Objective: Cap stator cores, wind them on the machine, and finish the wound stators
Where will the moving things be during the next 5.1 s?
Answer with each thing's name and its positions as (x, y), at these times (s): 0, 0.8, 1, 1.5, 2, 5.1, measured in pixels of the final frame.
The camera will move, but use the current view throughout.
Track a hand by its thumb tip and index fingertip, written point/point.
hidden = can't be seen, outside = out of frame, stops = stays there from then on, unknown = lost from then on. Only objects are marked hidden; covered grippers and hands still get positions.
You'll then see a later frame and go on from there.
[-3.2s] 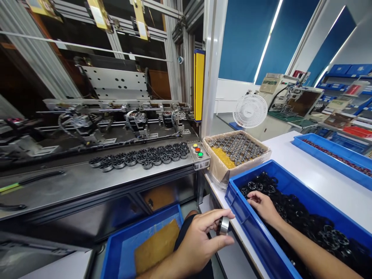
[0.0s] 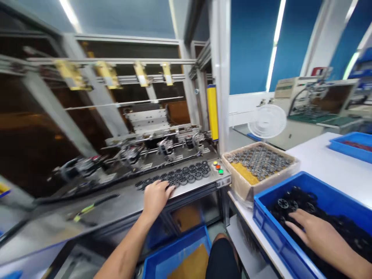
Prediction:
left hand: (172, 188)/(170, 189) (243, 156)/(239, 156) (245, 155)/(238, 163) unknown
right hand: (288, 221)/(288, 218) (314, 258)/(314, 254) (315, 261)/(315, 257) (292, 224)/(288, 218) outside (294, 251)/(294, 244)

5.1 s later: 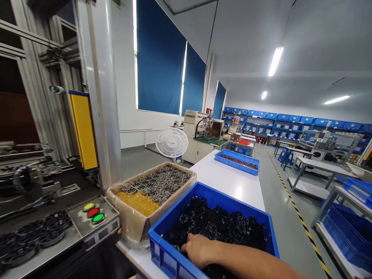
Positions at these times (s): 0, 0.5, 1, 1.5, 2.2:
black plastic end cap: hidden hidden hidden (167, 254) outside
right hand: (184, 262)/(186, 253) (194, 260)/(195, 253) (196, 254)/(198, 247) (167, 250)/(164, 249) outside

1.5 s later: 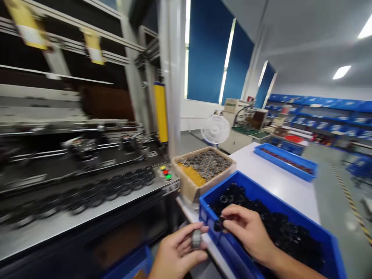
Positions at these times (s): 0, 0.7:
silver stator core: (196, 239) (199, 252)
black plastic end cap: (219, 225) (206, 249)
left hand: (207, 256)/(203, 229) outside/(209, 238)
right hand: (219, 221)/(216, 219) (216, 249)/(203, 235)

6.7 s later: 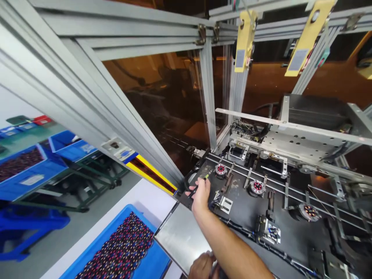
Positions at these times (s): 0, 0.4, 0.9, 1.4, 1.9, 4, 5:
green and black cutting pliers: (202, 182) (203, 182) (204, 182) (230, 223) (243, 205) outside outside
left hand: (212, 265)/(215, 259) (213, 265)/(218, 260) (214, 263)/(217, 259) (219, 262)/(215, 257) (218, 263)/(217, 263) (221, 267)/(217, 262) unknown
right hand: (200, 176)/(200, 177) (205, 176)/(203, 176) (206, 174)/(203, 175) (228, 229)/(226, 214) (247, 200)/(242, 200) outside outside

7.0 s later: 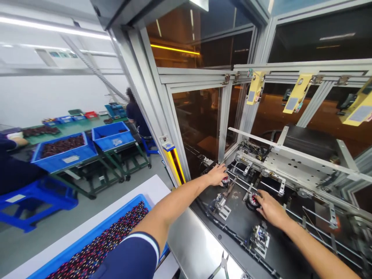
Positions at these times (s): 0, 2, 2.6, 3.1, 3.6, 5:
wound stator: (254, 200) (200, 238) stops
wound stator: (299, 231) (299, 231) (299, 233) (298, 234) (300, 232) (203, 239)
wound stator: hidden hidden outside outside (363, 278) (308, 278)
right hand: (257, 204)/(255, 197) (208, 255)/(205, 246) outside outside outside outside

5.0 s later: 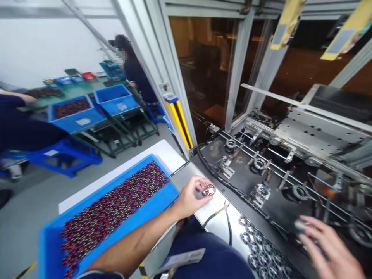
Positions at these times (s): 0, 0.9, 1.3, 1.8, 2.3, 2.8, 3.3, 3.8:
wound stator: (209, 190) (192, 191) stops
wound stator: (301, 226) (202, 198) stops
black-capped stator core: hidden (243, 250) (236, 245) (218, 232) (217, 229) (221, 171) (230, 142) (230, 143)
left hand: (212, 197)/(206, 185) (194, 211)/(194, 200) (212, 231)/(215, 222) (215, 227)/(223, 219) (215, 238)/(223, 221) (199, 187)/(200, 177) (193, 186)/(192, 177) (195, 187)/(192, 177)
right hand: (303, 238)/(297, 229) (246, 253)/(245, 243) (239, 246)/(235, 243) (220, 238)/(218, 225) (225, 233)/(218, 241) (224, 171)/(225, 179) (228, 143)/(228, 140) (227, 144)/(229, 143)

